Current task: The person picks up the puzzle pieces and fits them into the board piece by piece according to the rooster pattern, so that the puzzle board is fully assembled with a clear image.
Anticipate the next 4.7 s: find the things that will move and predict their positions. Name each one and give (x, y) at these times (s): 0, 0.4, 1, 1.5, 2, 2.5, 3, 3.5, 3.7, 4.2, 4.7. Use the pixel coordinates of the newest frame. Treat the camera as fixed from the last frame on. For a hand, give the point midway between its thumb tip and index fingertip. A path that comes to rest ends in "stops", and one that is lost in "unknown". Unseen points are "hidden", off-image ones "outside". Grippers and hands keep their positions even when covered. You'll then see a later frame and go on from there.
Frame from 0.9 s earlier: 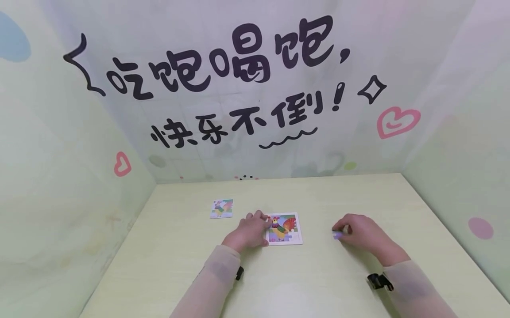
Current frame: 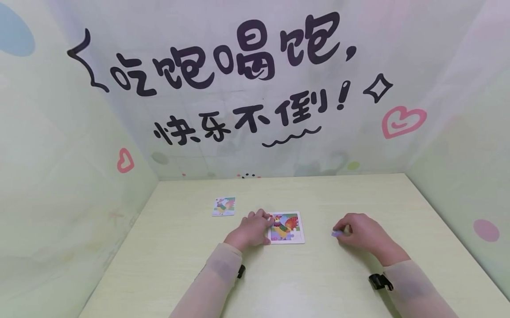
small purple jigsaw piece: (337, 233) (331, 233) (328, 232) (322, 231) (313, 231) (305, 229) (296, 233) (293, 235) stops
right hand: (338, 237) (333, 235) (329, 235) (325, 233) (315, 235) (307, 234) (300, 237) stops

